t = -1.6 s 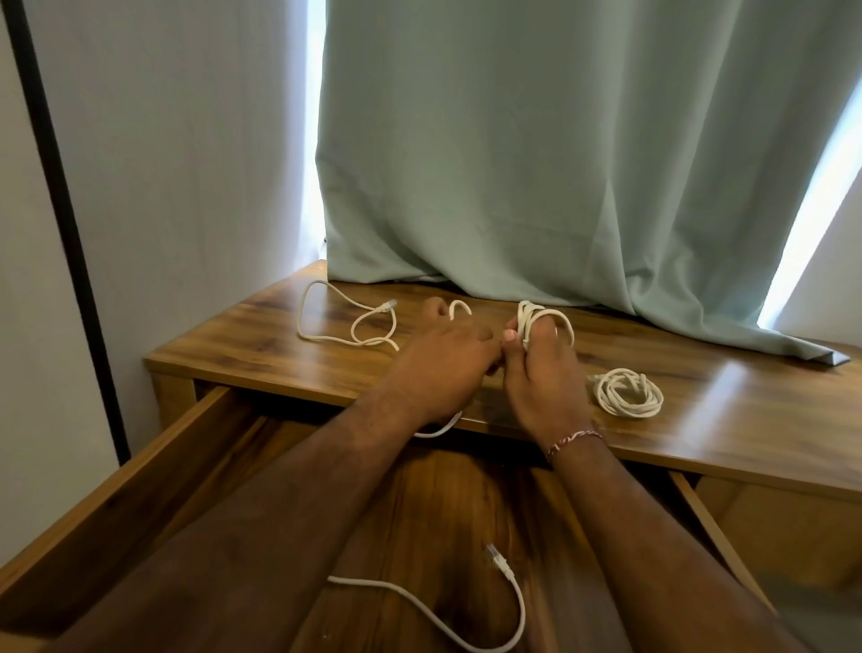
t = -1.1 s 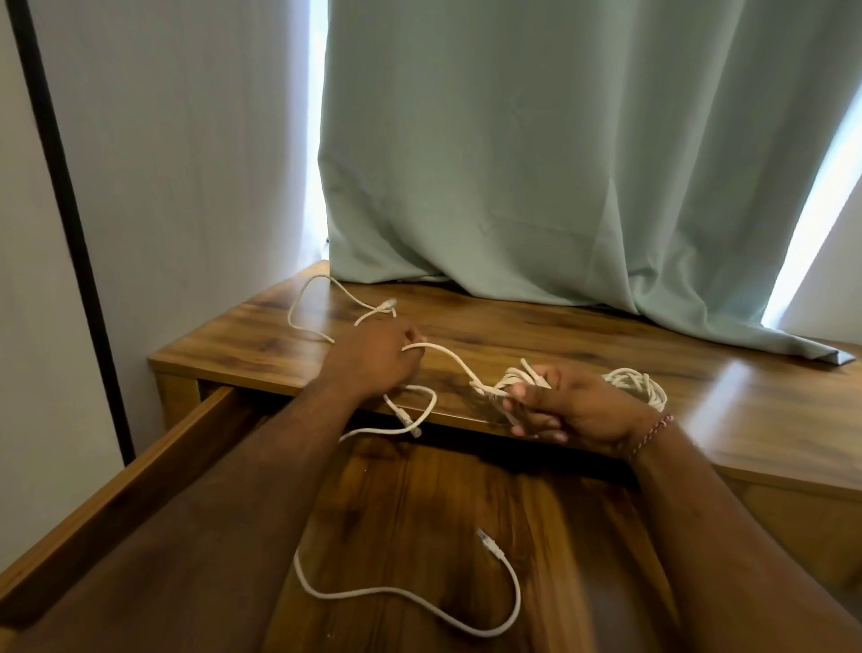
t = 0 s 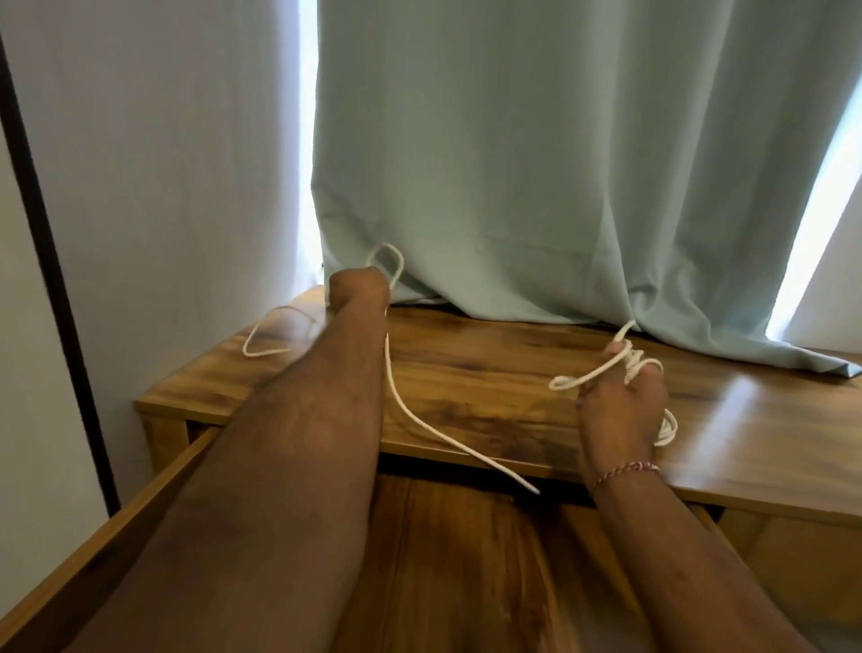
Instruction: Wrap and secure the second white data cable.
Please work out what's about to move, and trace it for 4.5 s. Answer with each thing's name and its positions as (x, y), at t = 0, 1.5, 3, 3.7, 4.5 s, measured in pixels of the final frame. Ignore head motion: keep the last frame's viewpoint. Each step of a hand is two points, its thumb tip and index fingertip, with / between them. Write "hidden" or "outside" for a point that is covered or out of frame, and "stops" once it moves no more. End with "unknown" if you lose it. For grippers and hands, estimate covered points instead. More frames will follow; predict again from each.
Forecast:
thick white data cable: (622, 364) (563, 375) (491, 396) (476, 436) (457, 440)
thin white data cable: (384, 316) (391, 341) (357, 374) stops
left hand: (377, 289)/(372, 291) (378, 292)/(360, 337) (326, 317)/(349, 321) (502, 415)/(508, 377) (470, 384)/(469, 424)
right hand: (611, 346)/(603, 360) (559, 359)/(550, 386) (465, 419)/(479, 423) (470, 428)/(467, 451) (466, 374)/(468, 376)

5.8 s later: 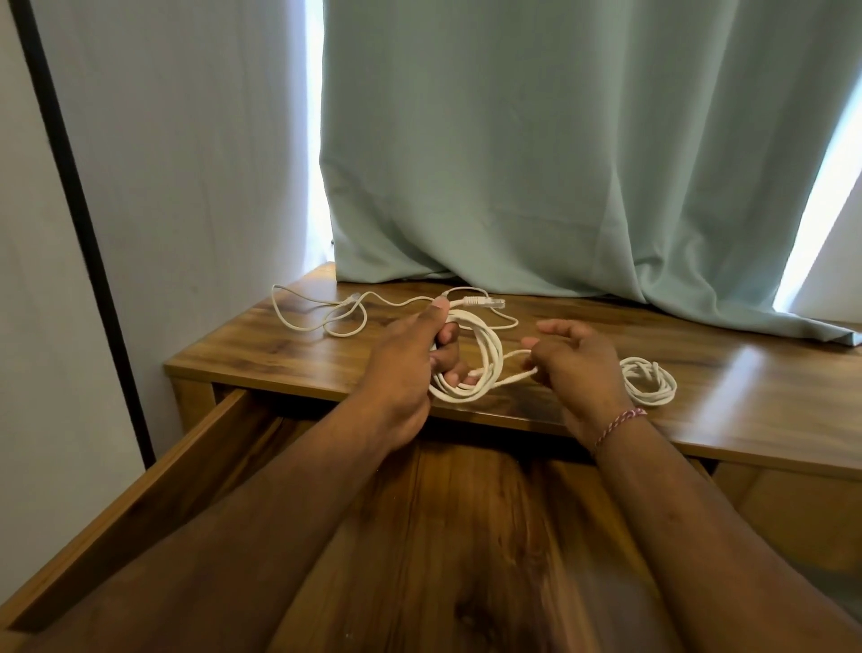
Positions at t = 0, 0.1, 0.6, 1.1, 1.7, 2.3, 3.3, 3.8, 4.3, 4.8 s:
thick white data cable: (467, 357) (467, 358) (460, 369) (458, 369) (438, 356) (464, 371) (497, 373) (475, 376) (472, 389) (469, 381)
left hand: (443, 300)/(448, 343) (444, 300)/(446, 342) (445, 313)/(445, 354) (433, 311)/(440, 350) (406, 302)/(424, 341) (458, 331)/(459, 362) (489, 333)/(503, 352) (456, 336)/(467, 369) (463, 349)/(474, 383) (458, 343)/(469, 368)
right hand: (527, 348)/(537, 325) (531, 363)/(529, 338) (528, 362)/(515, 350) (473, 356)/(471, 334) (433, 362)/(425, 348) (493, 299)/(476, 303) (513, 364)/(497, 377) (484, 354)/(479, 346) (480, 356)/(473, 360) (459, 354)/(456, 359)

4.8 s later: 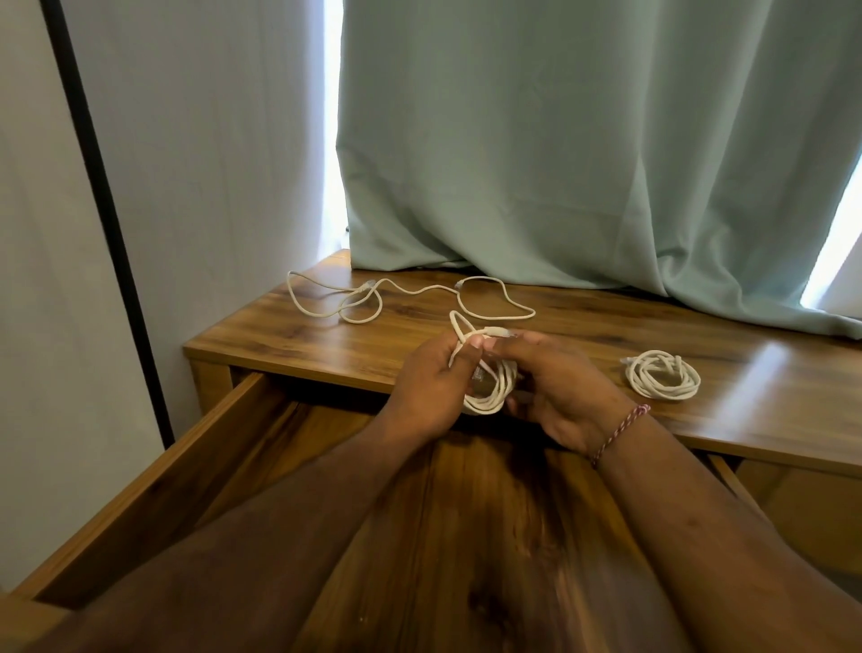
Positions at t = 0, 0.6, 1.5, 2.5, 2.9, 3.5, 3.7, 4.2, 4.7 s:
thick white data cable: (486, 369) (477, 354) (466, 344) (443, 355) (445, 358) (531, 454) (544, 441) (500, 357) (490, 367)
left hand: (476, 330)/(487, 356) (458, 313)/(478, 331) (445, 310)/(470, 322) (436, 307)/(428, 351) (448, 311)/(436, 353) (518, 445)/(542, 416) (534, 433)/(547, 409) (479, 341)/(479, 300) (478, 351)/(493, 339)
right hand: (477, 342)/(473, 346) (515, 329)/(501, 329) (460, 359)/(477, 316) (495, 303)/(512, 306) (502, 294)/(512, 295) (526, 321)/(517, 321) (527, 349)/(526, 352) (562, 301)/(484, 347) (491, 391)/(475, 387)

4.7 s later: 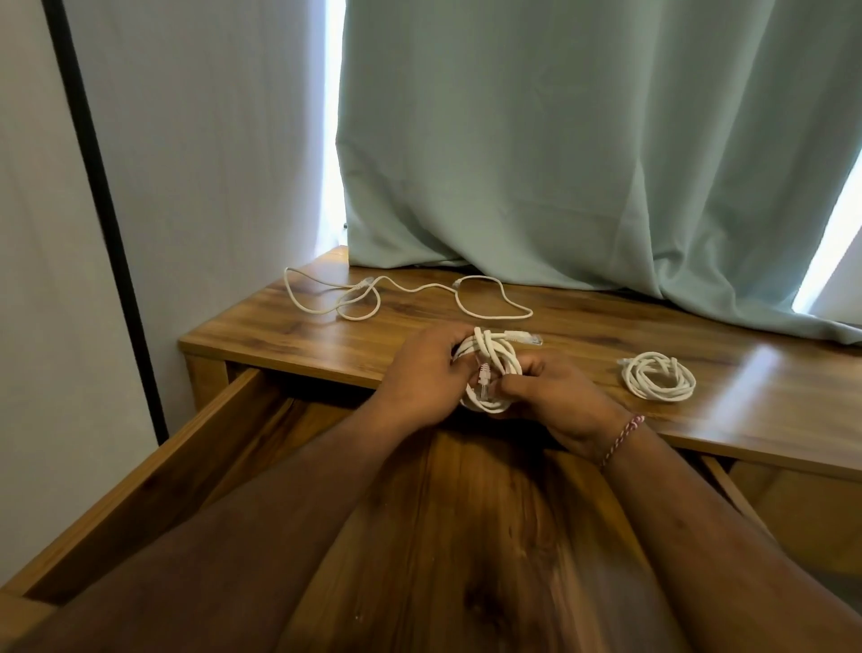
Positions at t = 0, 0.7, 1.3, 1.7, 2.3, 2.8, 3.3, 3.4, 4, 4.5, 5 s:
thick white data cable: (489, 366) (489, 355) (497, 360) (554, 369) (529, 354) (525, 347) (506, 343) (503, 345) (513, 342) (490, 343) (482, 331)
left hand: (478, 350)/(492, 338) (472, 348)/(472, 340) (485, 345)/(485, 370) (505, 365)/(492, 402) (483, 349)/(492, 354) (487, 339)/(494, 334) (488, 350)/(486, 348) (483, 357)/(479, 347) (474, 359)/(472, 328) (477, 361)/(461, 343) (457, 361)/(452, 333)
right hand: (489, 390)/(474, 386) (485, 365)/(484, 370) (495, 342)/(481, 367) (558, 334)/(558, 368) (549, 321)/(527, 346) (547, 316)/(520, 346) (480, 347)/(493, 335) (474, 357)/(497, 330) (490, 371)/(520, 311) (474, 384)/(501, 320) (474, 360)/(501, 317)

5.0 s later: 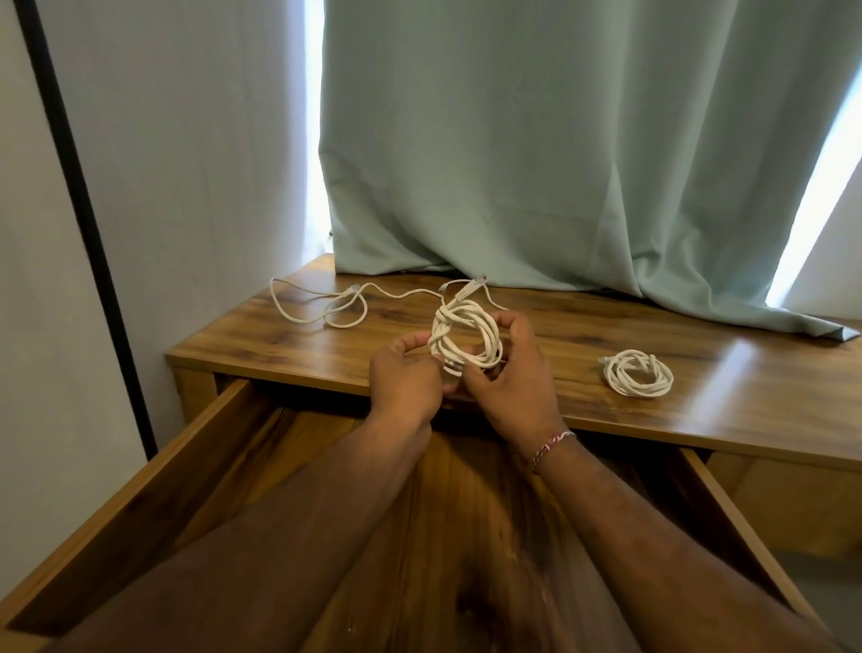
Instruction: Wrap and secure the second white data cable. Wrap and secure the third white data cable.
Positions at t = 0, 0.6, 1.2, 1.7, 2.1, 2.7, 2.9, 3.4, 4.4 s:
thick white data cable: (466, 335) (483, 340) (484, 345) (484, 333) (482, 338) (452, 358) (459, 368) (559, 361) (555, 351)
thin white data cable: (384, 294) (384, 294) (384, 294) (384, 294) (384, 294) (384, 294) (384, 294) (384, 294) (353, 292)
left hand: (443, 365)/(437, 338) (455, 353)/(449, 331) (465, 367)/(466, 334) (470, 367)/(456, 327) (460, 358)/(455, 339) (389, 320)/(407, 332) (411, 323)/(423, 343) (509, 417)/(506, 370) (336, 326)/(346, 318)
right hand: (459, 363)/(483, 321) (485, 361)/(508, 318) (471, 361)/(491, 332) (473, 360)/(493, 320) (467, 361)/(487, 323) (457, 390)/(466, 360) (468, 393)/(472, 370) (564, 375)/(569, 364) (349, 337)/(349, 319)

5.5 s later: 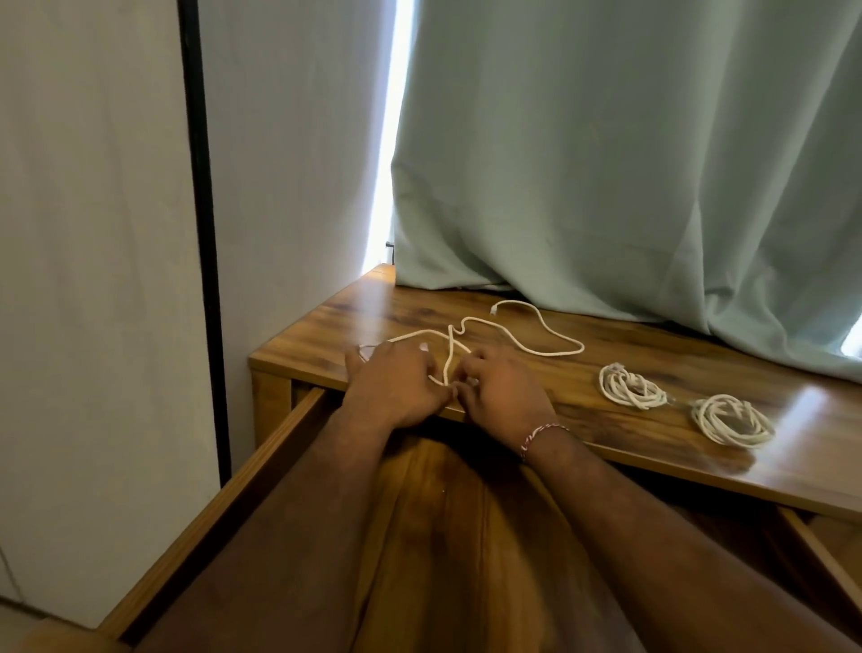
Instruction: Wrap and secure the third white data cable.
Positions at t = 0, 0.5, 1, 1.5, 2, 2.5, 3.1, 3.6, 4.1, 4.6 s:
thin white data cable: (451, 343) (500, 341) (553, 361) (510, 383) (559, 431) (539, 408) (568, 375) (597, 407) (567, 404) (545, 403)
left hand: (452, 376)/(436, 374) (443, 351)/(433, 314) (531, 360)/(533, 373) (500, 395)/(494, 406) (577, 437)/(571, 456) (552, 419)/(550, 417) (558, 352)/(539, 370) (607, 430)/(594, 424) (574, 421)/(574, 413) (546, 395)/(552, 384)
right hand: (452, 383)/(455, 383) (554, 393)/(561, 396) (582, 382)/(573, 383) (553, 382)/(535, 395) (650, 392)/(628, 378) (571, 394)/(567, 409) (611, 358)/(624, 408) (664, 351)/(649, 353) (590, 375)/(600, 395) (568, 397)/(579, 448)

